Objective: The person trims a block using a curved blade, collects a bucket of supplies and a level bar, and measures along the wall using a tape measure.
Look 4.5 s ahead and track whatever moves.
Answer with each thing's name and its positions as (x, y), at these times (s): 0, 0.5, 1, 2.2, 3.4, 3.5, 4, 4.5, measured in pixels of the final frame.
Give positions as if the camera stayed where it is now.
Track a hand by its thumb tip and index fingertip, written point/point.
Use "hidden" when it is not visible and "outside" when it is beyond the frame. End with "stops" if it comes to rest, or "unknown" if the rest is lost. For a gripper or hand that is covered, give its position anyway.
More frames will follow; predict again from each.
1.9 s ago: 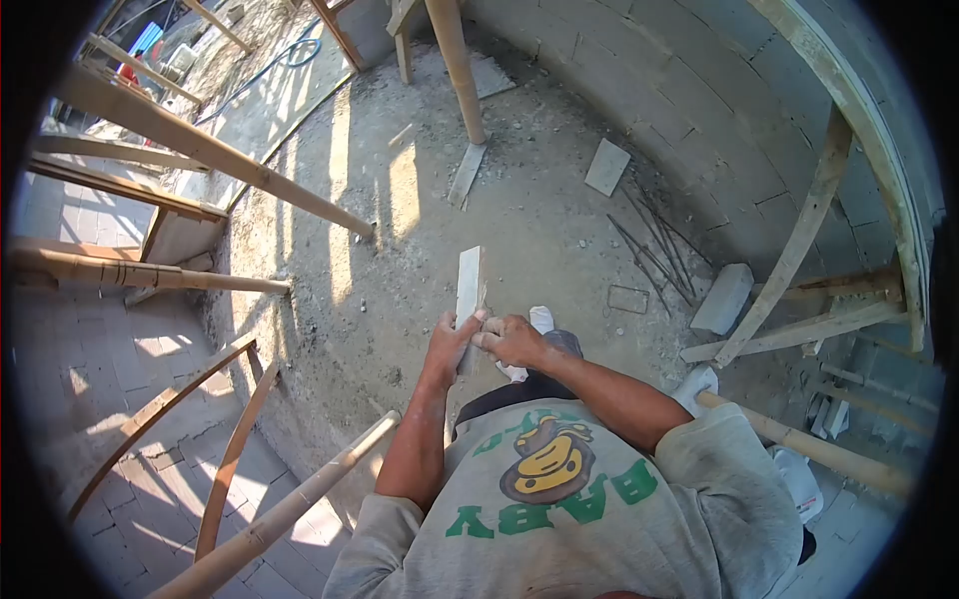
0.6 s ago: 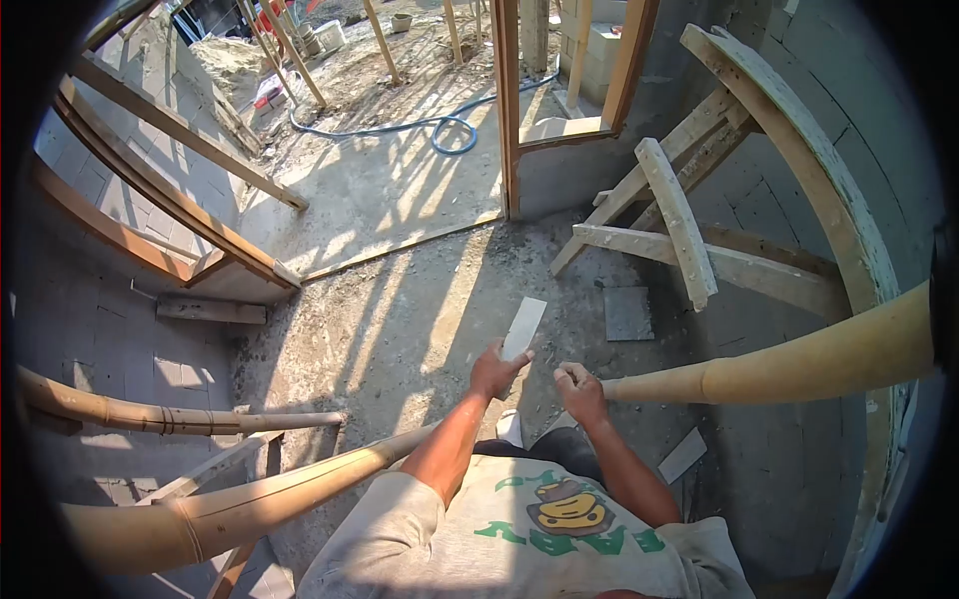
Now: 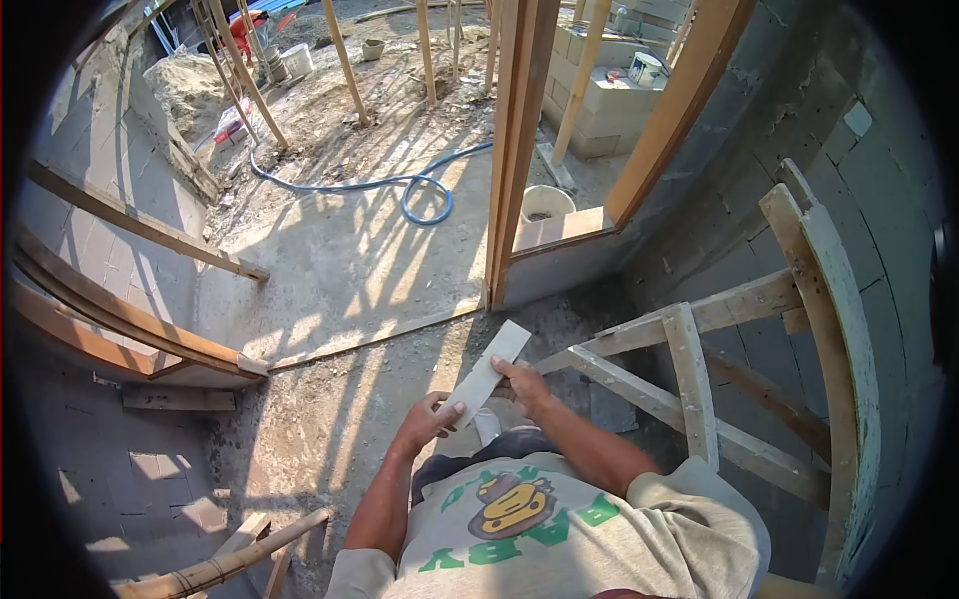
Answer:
flat pale wooden strip: (485, 374) (411, 249) (414, 121) (571, 71) (683, 101) (689, 101) (718, 100) (689, 83)
left hand: (463, 407)/(456, 402) (390, 267)/(393, 273) (392, 132)/(394, 140) (556, 62)/(553, 68) (674, 96)/(671, 100) (680, 96)/(677, 100) (711, 96)/(707, 100) (691, 84)/(688, 87)
right hand: (495, 358)/(488, 364) (430, 254)/(433, 267) (414, 206)/(425, 215) (531, 94)/(530, 102) (665, 127)/(663, 132) (671, 127)/(669, 131) (705, 126)/(705, 130) (721, 118)/(722, 120)

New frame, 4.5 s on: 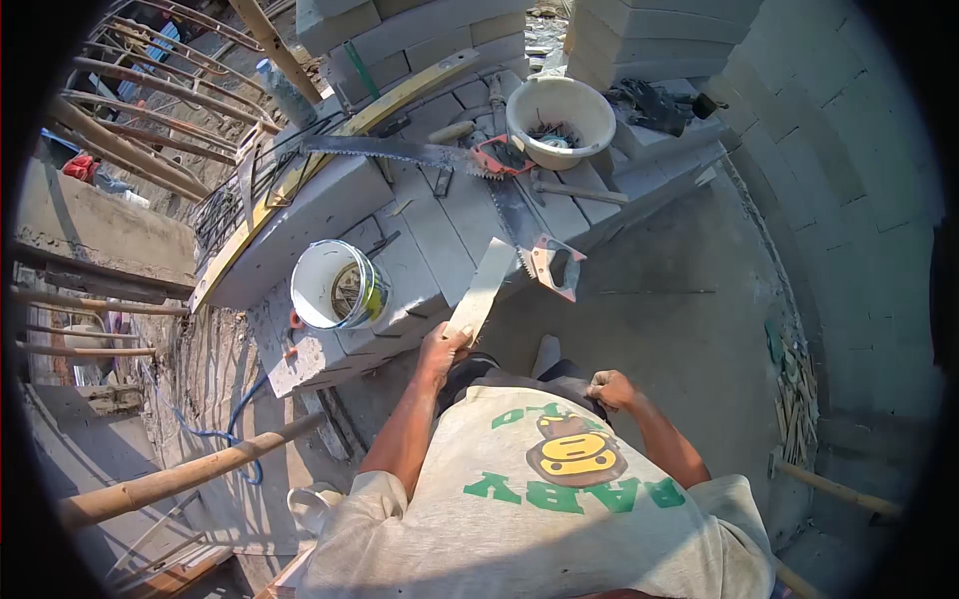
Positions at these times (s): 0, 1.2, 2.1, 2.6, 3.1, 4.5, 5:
flat pale wooden strip: (481, 292) (417, 259) (413, 277) (411, 308) (447, 397) (487, 425) (491, 424)
curved sickle blade: hidden (441, 181) (441, 181) (438, 233) (472, 270) (485, 411) (493, 409)
left hand: (470, 326)/(469, 324) (425, 293)/(430, 303) (423, 309)/(430, 318) (423, 336)/(430, 342) (465, 413)/(466, 416) (494, 440)/(497, 445) (504, 464)/(502, 465)
right hand: (589, 386)/(593, 391) (445, 199)/(460, 199) (468, 255)/(483, 248) (458, 261)/(466, 272) (516, 297)/(519, 296) (518, 410)/(517, 402) (524, 402)/(524, 394)

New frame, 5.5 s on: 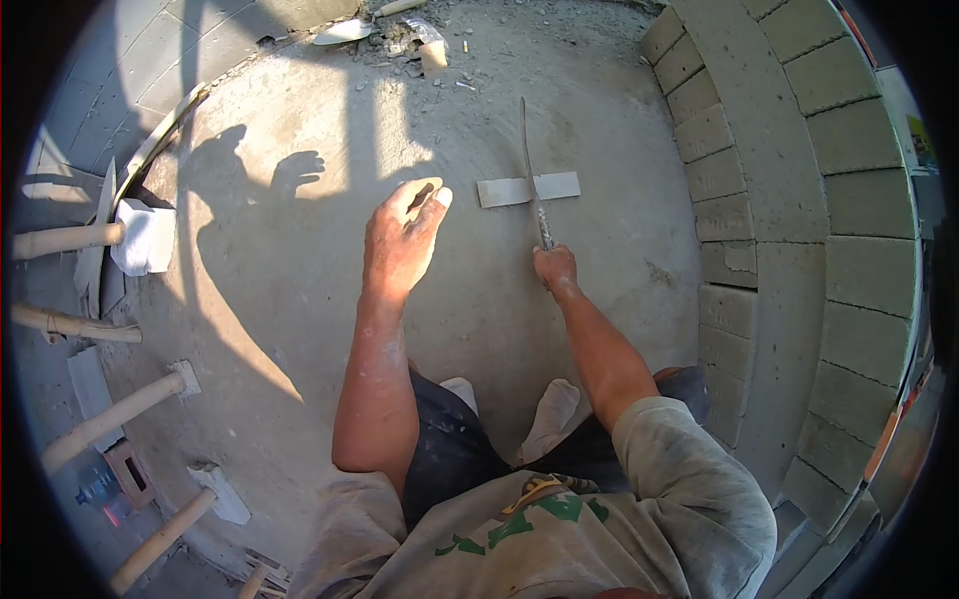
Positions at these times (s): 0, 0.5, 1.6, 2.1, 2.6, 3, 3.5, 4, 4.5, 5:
flat pale wooden strip: (527, 189) (527, 189) (554, 193) (534, 171) (522, 159) (530, 179) (515, 186) (515, 186) (538, 181) (523, 184)
curved sickle blade: (533, 187) (814, 8) (619, 242) (588, 215) (571, 190) (545, 176) (589, 63) (554, 166) (624, 209) (876, 93)
left hand: (443, 193)/(431, 187) (417, 170)/(416, 167) (517, 209)/(527, 182) (490, 194)/(484, 177) (517, 209)/(505, 176) (499, 208)/(502, 175) (379, 173)/(377, 149) (393, 208)/(384, 184) (514, 213)/(503, 174) (440, 156)/(425, 127)
right hand: (538, 248)/(550, 252) outside/(692, 4) (573, 325)/(573, 340) (569, 308)/(575, 325) (562, 288)/(569, 307) (548, 246)/(561, 256) (570, 149)/(575, 177) (543, 245)/(549, 259) (597, 291)/(598, 307) (844, 49)/(780, 32)

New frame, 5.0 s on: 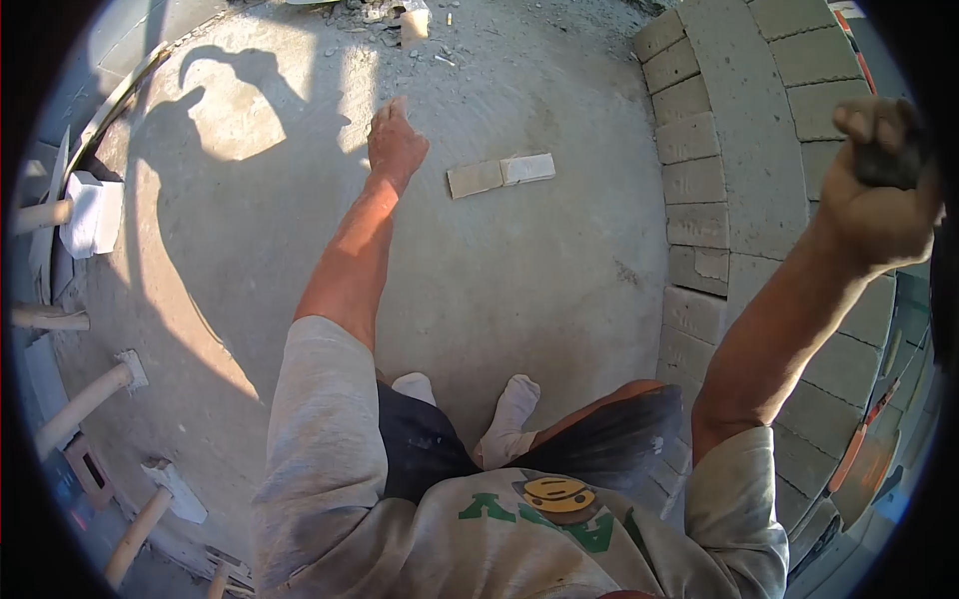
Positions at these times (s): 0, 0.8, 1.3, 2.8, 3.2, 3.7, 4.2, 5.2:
flat pale wooden strip: (501, 175) (501, 175) (501, 175) (453, 195) (398, 195) (388, 216) (299, 340) (161, 339)
short pale wooden offcut: hidden hidden hidden hidden (95, 378) (95, 378) (95, 378) (107, 343)
curved sickle blade: (896, 153) (649, 146) (590, 113) (770, 128) (471, 185) (531, 217) (503, 221) (463, 226)
left hand: (411, 134)/(399, 100) (434, 163)/(423, 137) (388, 180)/(373, 157) (429, 212)/(414, 210) (430, 193)/(417, 190) (388, 226)/(379, 216) (300, 350)/(296, 337) (163, 349)/(157, 340)

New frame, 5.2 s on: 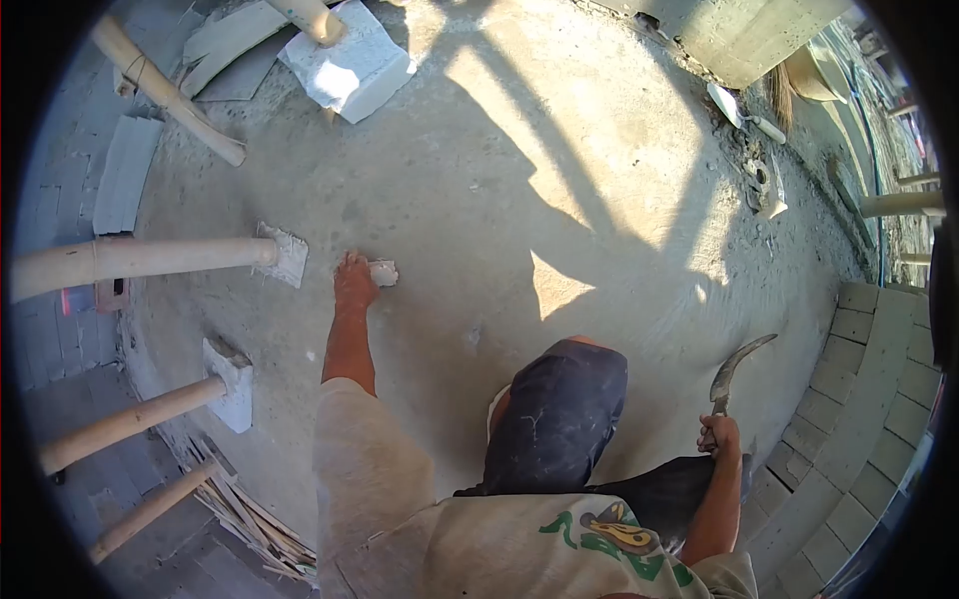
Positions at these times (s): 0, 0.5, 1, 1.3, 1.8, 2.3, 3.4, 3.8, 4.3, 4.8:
flat pale wooden strip: (381, 273) (421, 331) (750, 473) hidden hidden hidden hidden hidden hidden hidden
curved sickle blade: (724, 379) (718, 383) (846, 505) hidden hidden hidden hidden hidden hidden hidden
left hand: (367, 279)/(362, 264) (433, 305)/(422, 295) (729, 429)/(713, 391) (833, 577)/(843, 542) unknown
right hand: (704, 415)/(705, 421) (693, 434)/(683, 445) (795, 586)/(783, 584) unknown

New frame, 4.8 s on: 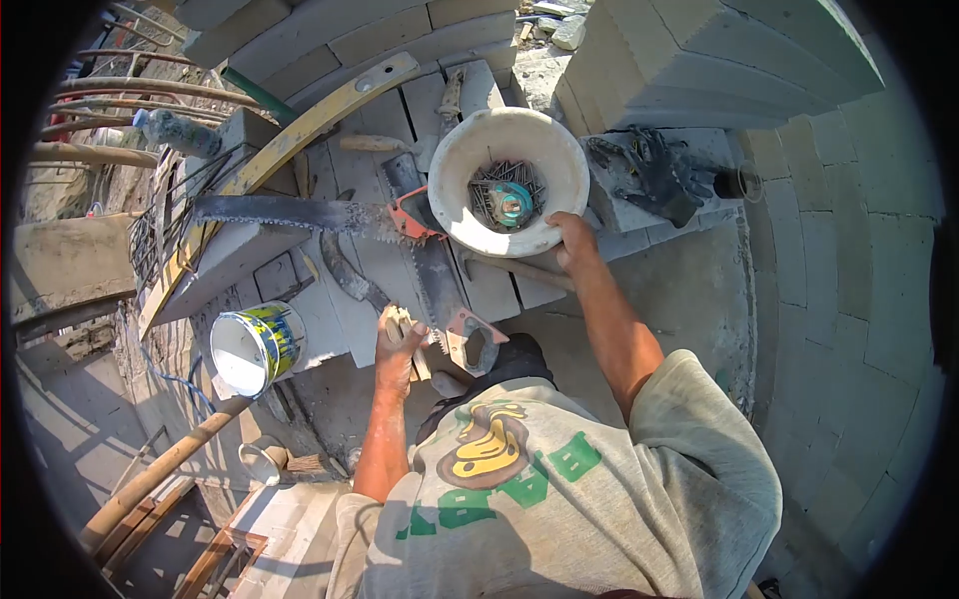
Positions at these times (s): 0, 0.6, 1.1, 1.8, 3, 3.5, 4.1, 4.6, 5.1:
flat pale wooden strip: (408, 340) (351, 436) (370, 516) (363, 519) (304, 546) (280, 518) (236, 478) stops
white bucket with nails and tape measure: (508, 181) (412, 363) (399, 463) (356, 467) (286, 518) (268, 490) (232, 437) (225, 435) (222, 435)
wooden-handled hammer: (517, 268) (517, 268) (517, 268) (486, 249) (286, 509) (267, 479) (236, 428) (228, 425) (227, 425)
bent rebar stirrup: (191, 242) (191, 242) (191, 242) (191, 242) (191, 242) (191, 242) (191, 242) (184, 233) (151, 202)
left hand: (421, 325)/(398, 306) (336, 430)/(333, 396) (353, 507)/(362, 495) (340, 516)/(348, 504) (290, 542)/(293, 535) (262, 521)/(266, 506) (218, 474)/(226, 467) stops
right hand: (548, 214)/(548, 210) (475, 368)/(470, 351) (445, 406)/(448, 384) (499, 267)/(508, 249) (271, 479)/(267, 468) (194, 407)/(196, 399) (191, 304)/(195, 296) (185, 267)/(182, 259) (131, 203)/(135, 196)

